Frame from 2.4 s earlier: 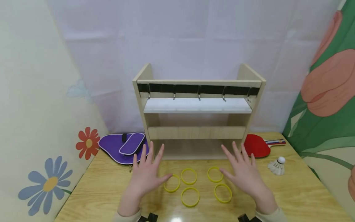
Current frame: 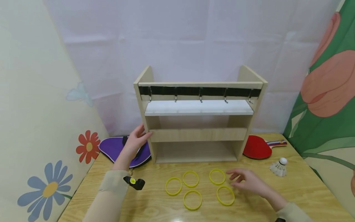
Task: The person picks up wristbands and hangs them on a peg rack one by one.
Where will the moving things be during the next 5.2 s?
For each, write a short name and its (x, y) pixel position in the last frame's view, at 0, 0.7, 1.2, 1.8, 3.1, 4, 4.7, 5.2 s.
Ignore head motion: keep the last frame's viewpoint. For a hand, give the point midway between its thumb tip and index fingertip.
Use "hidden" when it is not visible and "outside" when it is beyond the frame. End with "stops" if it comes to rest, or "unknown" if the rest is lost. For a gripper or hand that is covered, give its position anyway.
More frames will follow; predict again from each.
yellow wristband: (225, 195) (225, 195) (224, 195) (225, 194) (214, 166) (194, 148) (174, 131) (162, 118)
right hand: (216, 177) (214, 186) (215, 188) (218, 185) (208, 160) (191, 144) (173, 130) (161, 120)

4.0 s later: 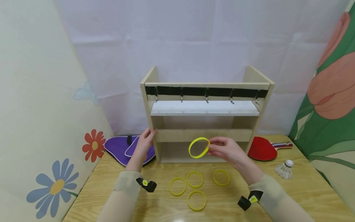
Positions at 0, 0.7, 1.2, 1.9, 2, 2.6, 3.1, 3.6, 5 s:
yellow wristband: (199, 148) (180, 131) (168, 118) (161, 107) (161, 107) (161, 108) (159, 109) stops
right hand: (196, 145) (178, 130) (166, 120) (158, 112) (158, 112) (157, 113) (156, 114) (156, 116) (183, 140)

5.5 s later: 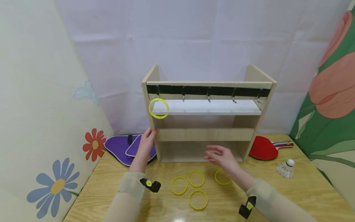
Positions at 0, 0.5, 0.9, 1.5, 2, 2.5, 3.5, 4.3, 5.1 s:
yellow wristband: (223, 177) (223, 177) (223, 177) (223, 177) (223, 177) (223, 178) (220, 166) (217, 152) (209, 138)
right hand: (196, 149) (204, 156) (213, 160) (217, 169) (216, 172) (216, 173) (215, 163) (212, 149) (205, 136)

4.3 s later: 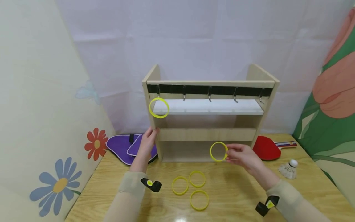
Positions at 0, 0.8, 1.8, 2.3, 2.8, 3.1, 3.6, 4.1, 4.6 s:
yellow wristband: (219, 152) (210, 138) (192, 116) (190, 106) (189, 106) (188, 107) (186, 107) stops
right hand: (213, 149) (206, 136) (190, 116) (186, 111) (186, 110) (183, 112) (180, 113) (180, 114) (183, 117)

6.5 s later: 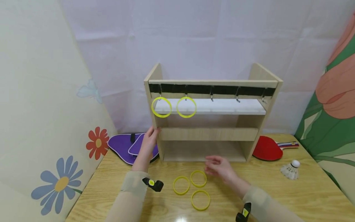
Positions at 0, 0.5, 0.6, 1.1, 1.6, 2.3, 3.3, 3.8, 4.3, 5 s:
yellow wristband: (199, 179) (199, 179) (199, 179) (199, 179) (199, 179) (199, 178) (202, 171) (206, 163) (210, 152) (213, 142)
right hand: (194, 160) (196, 166) (195, 166) (194, 169) (194, 171) (193, 174) (197, 168) (202, 158) (206, 148) (209, 139)

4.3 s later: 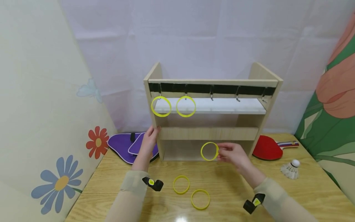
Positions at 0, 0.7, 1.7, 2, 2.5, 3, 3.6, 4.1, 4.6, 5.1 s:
yellow wristband: (210, 151) (212, 142) (220, 119) (220, 113) (219, 105) (215, 105) (213, 107) stops
right hand: (206, 147) (209, 139) (215, 120) (216, 115) (215, 109) (211, 109) (208, 112) (207, 112) (207, 117) (206, 130)

